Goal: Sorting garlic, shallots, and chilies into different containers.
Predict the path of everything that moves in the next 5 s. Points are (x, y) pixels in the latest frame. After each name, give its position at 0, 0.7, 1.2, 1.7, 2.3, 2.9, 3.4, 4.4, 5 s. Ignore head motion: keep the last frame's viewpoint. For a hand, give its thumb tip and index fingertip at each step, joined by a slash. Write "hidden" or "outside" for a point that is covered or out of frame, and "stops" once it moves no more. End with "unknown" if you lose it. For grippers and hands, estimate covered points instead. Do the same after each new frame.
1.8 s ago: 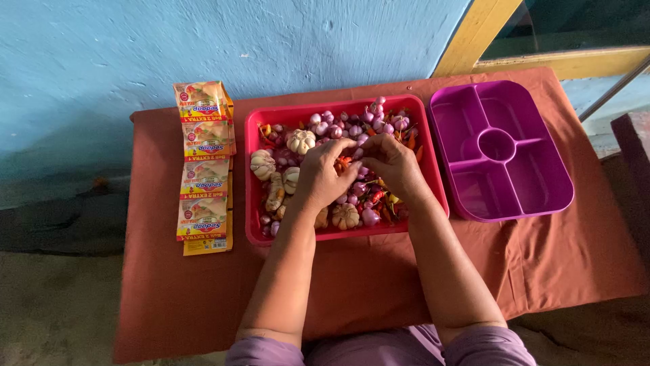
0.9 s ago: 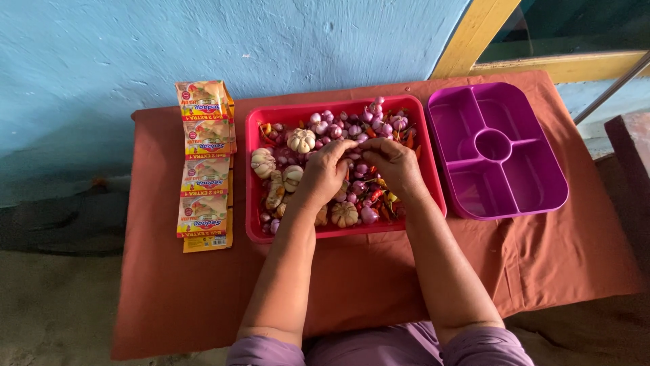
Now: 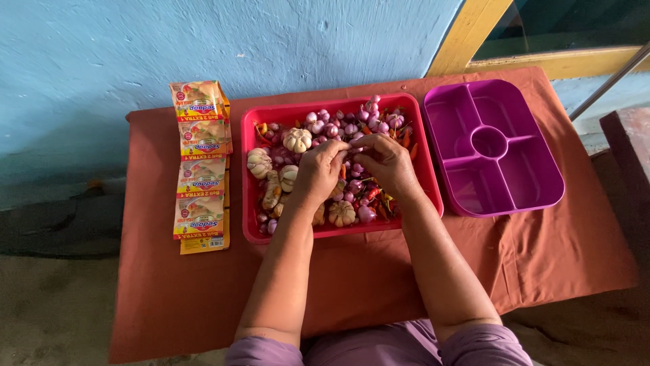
small purple shallot: (354, 150) (449, 108) (450, 128) (451, 148) stops
left hand: (343, 152)/(345, 145) (344, 161)/(348, 141) (340, 155)/(343, 141) (338, 152)/(338, 137) (357, 154)/(350, 135) (358, 153)/(355, 135) (352, 153)/(350, 133) (353, 147)/(347, 128) (356, 152)/(349, 127)
right hand: (356, 157)/(356, 144) (427, 121)/(459, 101) (419, 125)/(444, 100) (356, 160)/(347, 140) (365, 144)/(361, 136) (370, 137)/(364, 133) (363, 147)/(363, 141) (361, 141)/(354, 133) (362, 142)/(355, 135)

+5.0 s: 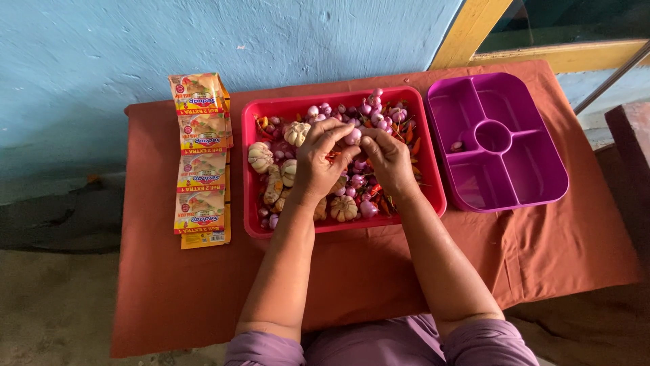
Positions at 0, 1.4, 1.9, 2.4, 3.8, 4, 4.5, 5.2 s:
round pale purple shallot: (352, 136) (358, 138) (357, 145) (347, 148) (435, 111) stops
left hand: (358, 149)/(352, 123) (365, 154)/(357, 124) (353, 143)/(350, 138) (343, 134)/(339, 137) (341, 137)/(344, 137) (342, 134)/(342, 130) (348, 148)/(346, 135) (351, 156)/(354, 129)
right hand: (365, 139)/(357, 131) (369, 136)/(363, 129) (367, 136)/(358, 132) (357, 146)/(352, 134) (368, 140)/(364, 123) (353, 150)/(353, 130) (360, 142)/(355, 137) (364, 142)/(360, 132)

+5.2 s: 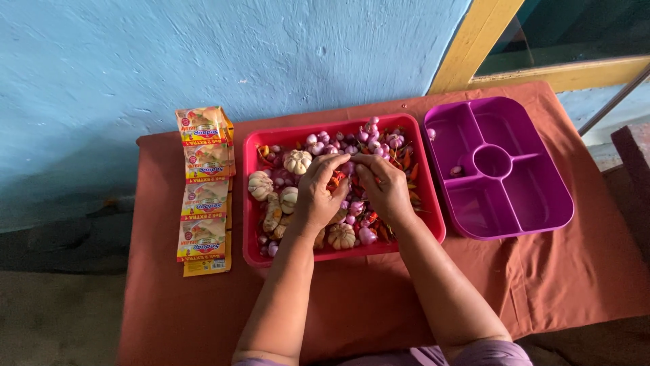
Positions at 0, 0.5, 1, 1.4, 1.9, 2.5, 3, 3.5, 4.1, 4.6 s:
left hand: (346, 180)/(347, 155) (345, 181)/(345, 164) (346, 182)/(347, 164) (347, 181)/(346, 165) (345, 179)/(342, 163) (348, 182)/(348, 165) (347, 182)/(347, 164) (337, 173)/(341, 157) (337, 168)/(335, 168) (346, 175)/(345, 161)
right hand: (359, 166)/(354, 156) (358, 169)/(356, 157) (359, 170)/(355, 159) (358, 171)/(355, 159) (362, 170)/(363, 151) (366, 168)/(367, 152) (358, 173)/(364, 150) (362, 166)/(363, 152) (346, 186)/(350, 152) (355, 174)/(355, 153)

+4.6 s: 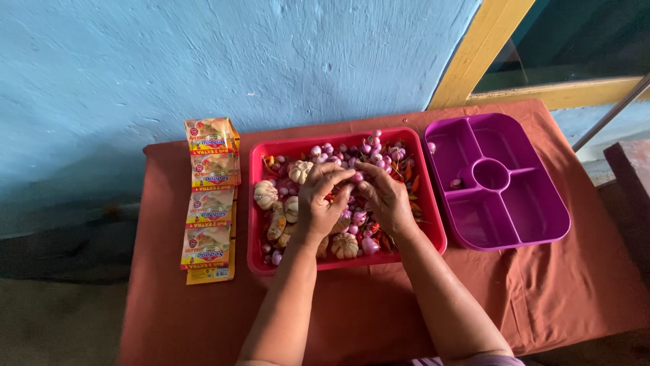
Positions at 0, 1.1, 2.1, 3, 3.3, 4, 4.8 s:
purple shallot: (356, 177) (353, 179) (352, 178) (352, 175) (350, 177) (354, 174) (449, 150)
left hand: (350, 185)/(350, 171) (343, 185)/(341, 180) (338, 179)/(337, 175) (344, 181)/(339, 177) (340, 183)/(337, 179) (343, 178)/(342, 167) (323, 171)/(321, 166)
right hand: (359, 184)/(359, 164) (356, 189)/(362, 168) (355, 189)/(361, 166) (356, 185)/(361, 164) (355, 187)/(358, 166) (361, 179)/(359, 164) (450, 154)/(455, 142)

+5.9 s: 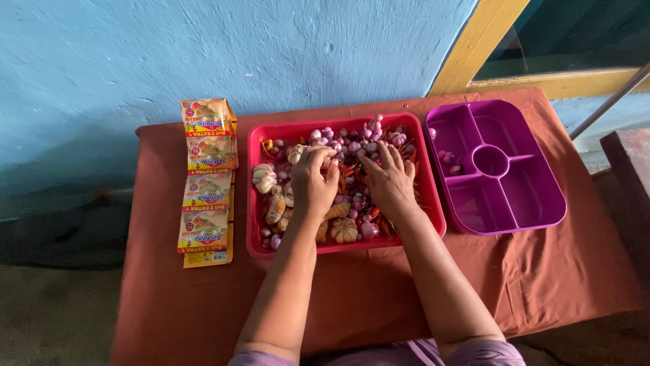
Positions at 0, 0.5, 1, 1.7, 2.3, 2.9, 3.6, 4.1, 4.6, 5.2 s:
purple shallot: hidden (353, 162) (350, 159) (348, 157) (350, 161) (354, 161) (362, 166) (457, 144) stops
handful of red chilies: (327, 173) (341, 172) (333, 174) (331, 176) (332, 177) (332, 178) (339, 182) (328, 174) hidden hidden
left hand: (335, 161)/(331, 152) (347, 174)/(352, 147) (354, 169)/(349, 146) (352, 169)/(344, 148) (349, 163)/(347, 156) (356, 171)/(353, 152) (357, 177)/(351, 163) (341, 164)/(335, 153) (344, 166)/(339, 158) (344, 168)/(339, 159)
right hand: (370, 176)/(362, 154) (361, 170)/(365, 157) (365, 168)/(360, 157) (364, 172)/(361, 162) (367, 170)/(362, 160) (376, 163)/(368, 151) (374, 164)/(374, 153) (451, 148)/(480, 129) (378, 172)/(381, 152) (375, 175)/(381, 147)

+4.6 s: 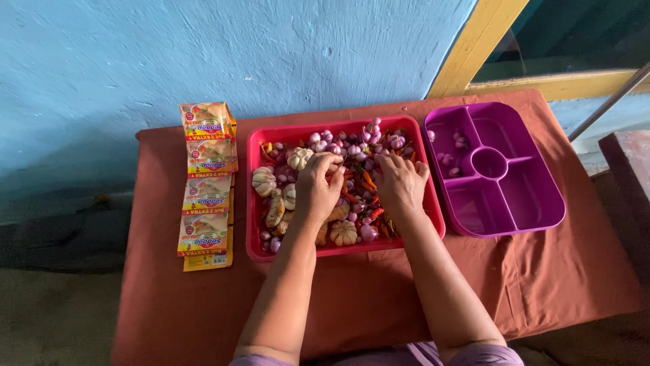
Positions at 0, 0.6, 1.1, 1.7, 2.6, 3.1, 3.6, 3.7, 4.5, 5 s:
left hand: (342, 168)/(338, 159) (343, 170)/(338, 160) (361, 183)/(354, 155) (358, 177)/(352, 150) (359, 180)/(361, 158) (350, 170)/(347, 153) (349, 172)/(345, 164) stops
right hand: (377, 173)/(380, 153) (374, 176)/(380, 148) (371, 168)/(366, 158) (371, 168)/(368, 160) (373, 169)/(369, 162) (364, 178)/(367, 159) (362, 181)/(366, 163) stops

